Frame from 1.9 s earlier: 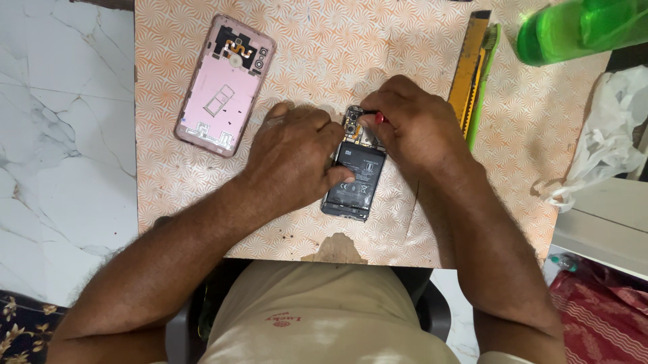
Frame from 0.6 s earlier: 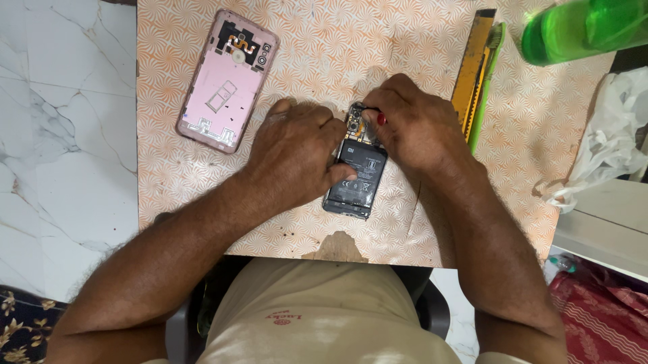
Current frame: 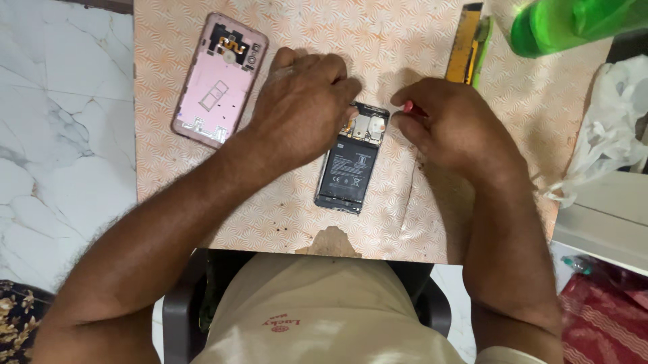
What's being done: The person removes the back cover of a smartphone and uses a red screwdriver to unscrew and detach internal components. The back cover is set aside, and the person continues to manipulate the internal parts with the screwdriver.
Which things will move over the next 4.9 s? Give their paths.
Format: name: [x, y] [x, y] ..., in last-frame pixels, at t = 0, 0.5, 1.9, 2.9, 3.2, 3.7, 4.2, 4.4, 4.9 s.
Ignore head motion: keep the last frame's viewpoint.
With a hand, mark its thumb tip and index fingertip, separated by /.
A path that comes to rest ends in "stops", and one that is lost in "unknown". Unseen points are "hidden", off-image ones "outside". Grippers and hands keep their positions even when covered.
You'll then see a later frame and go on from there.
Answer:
red screwdriver: [407, 107] [404, 111] [427, 79] [404, 112] [405, 101] [465, 97] [408, 150] [386, 150] [376, 155]
opened smartphone with black battery: [351, 158] [351, 158] [351, 158] [353, 156] [353, 141] [358, 130] [363, 123] [363, 117] [362, 117]
small black plastic bracket: [372, 108] [371, 111] [225, 44] [209, 64] stops
left hand: [353, 115]/[353, 92] [350, 114]/[350, 103] [197, 49]/[207, 41] [326, 218]/[338, 171] [323, 203]/[335, 160] [331, 193]/[339, 146] [330, 187]/[340, 139] [331, 181]/[340, 134] [315, 150]/[337, 133]
right hand: [397, 118]/[399, 102] [392, 124]/[392, 107] [407, 95]/[406, 81] [388, 133]/[389, 106] [390, 120]/[391, 98] [446, 94]/[445, 91] [410, 149]/[451, 121] [399, 146]/[432, 126] [379, 151]/[416, 140]

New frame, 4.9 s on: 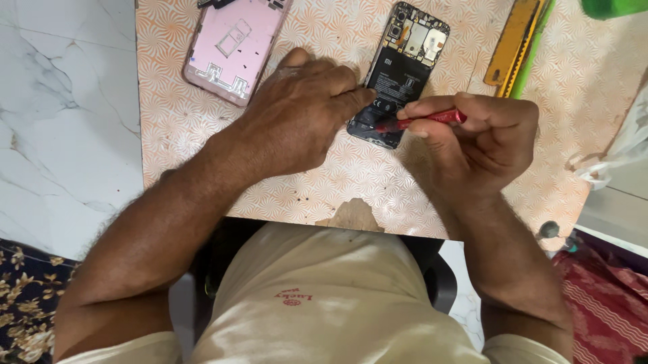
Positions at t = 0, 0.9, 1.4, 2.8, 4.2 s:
red screwdriver: [419, 121] [403, 115] [370, 131] hidden hidden
left hand: [341, 112]/[368, 94] [338, 108]/[368, 94] [350, 140]/[369, 97] [349, 135]/[367, 95] [342, 138]/[366, 95]
right hand: [423, 117]/[470, 106] [402, 118]/[442, 98] [360, 160]/[379, 136] [353, 154]/[356, 139] [370, 143]/[372, 134]

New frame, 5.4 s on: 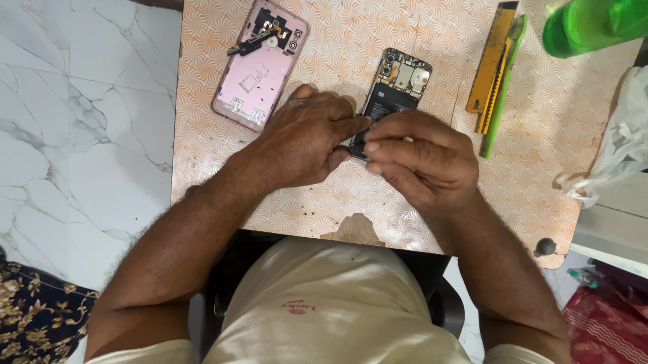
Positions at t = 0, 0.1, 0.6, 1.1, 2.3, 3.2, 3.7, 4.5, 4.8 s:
red screwdriver: hidden hidden hidden hidden [370, 147] [377, 146] [388, 131] [420, 122] [411, 146]
left hand: [345, 160]/[365, 123] [346, 161]/[366, 123] [346, 162]/[366, 123] [345, 159]/[365, 122] [316, 184]/[309, 175] [335, 138]/[354, 112] [343, 154]/[356, 126] [298, 99]/[303, 61] [351, 173]/[369, 127]
right hand: [373, 156]/[371, 145] [372, 160]/[370, 148] [373, 158]/[370, 150] [371, 154]/[370, 146] [380, 154]/[379, 140] [372, 152]/[380, 129] [399, 134]/[406, 112] [435, 119]/[456, 94] [413, 147]/[435, 129]

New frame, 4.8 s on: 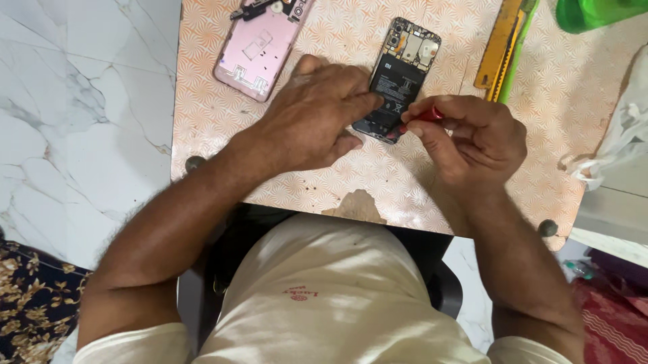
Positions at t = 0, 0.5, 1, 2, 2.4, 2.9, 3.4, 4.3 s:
red screwdriver: [419, 119] [411, 119] [410, 121] [389, 130] stops
left hand: [354, 151]/[375, 102] [355, 144]/[372, 109] [355, 142]/[373, 109] [350, 137]/[371, 106] [347, 140]/[368, 107] [242, 265]/[244, 263] [250, 176]/[252, 176] [265, 152]/[264, 150]
right hand: [420, 120]/[445, 100] [415, 120]/[444, 108] [414, 122]/[440, 107] [400, 138]/[400, 128] [401, 141]/[399, 130] [384, 151]/[396, 128] [385, 153]/[397, 136] [400, 144]/[404, 133]

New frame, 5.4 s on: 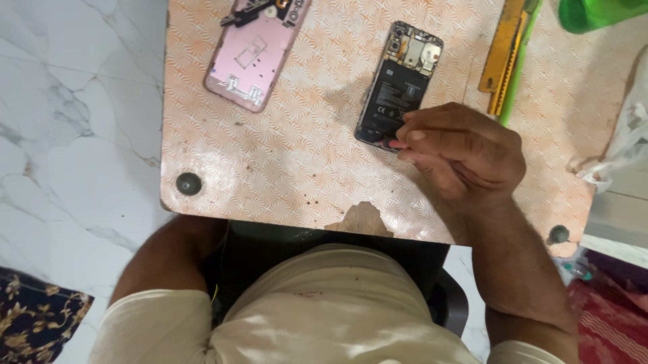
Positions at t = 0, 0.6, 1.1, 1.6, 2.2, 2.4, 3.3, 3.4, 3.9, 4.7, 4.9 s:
red screwdriver: [398, 145] [397, 146] [397, 139] [400, 139] [393, 143] [399, 139] [399, 138] [402, 139] [420, 131] [438, 122] [432, 120]
left hand: [276, 158]/[269, 155] [248, 315]/[264, 297] [364, 152]/[380, 121] [360, 148]/[374, 124] [363, 147]/[374, 119] [366, 145]/[376, 120] [366, 145]/[376, 118] [365, 146]/[377, 117] [362, 149]/[377, 117] [374, 154]/[383, 125] [382, 146]/[382, 135]
right hand: [402, 153]/[412, 138] [402, 152]/[408, 140] [401, 144]/[406, 131] [403, 140]/[406, 130] [402, 148]/[403, 138] [403, 151]/[407, 138] [406, 144]/[408, 134] [408, 141]/[409, 130] [425, 130]/[434, 115] [450, 122]/[473, 101] [454, 120]/[475, 98]

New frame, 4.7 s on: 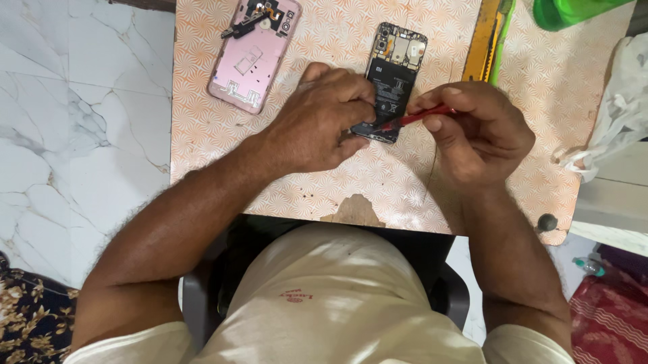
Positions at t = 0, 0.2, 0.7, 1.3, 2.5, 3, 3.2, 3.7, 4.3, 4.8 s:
red screwdriver: [417, 116] [413, 115] [458, 95] [427, 130] [400, 143] [395, 137] stops
left hand: [365, 150]/[373, 122] [372, 142]/[371, 132] [256, 86]/[258, 78] [360, 149]/[372, 115] [360, 145]/[371, 118] [357, 146]/[372, 116] stops
right hand: [429, 116]/[446, 95] [433, 115]/[450, 93] [479, 91]/[504, 72] [429, 128]/[458, 116] [390, 160]/[409, 142] [403, 147]/[404, 135] [402, 145]/[404, 136] [405, 141]/[407, 135] stops

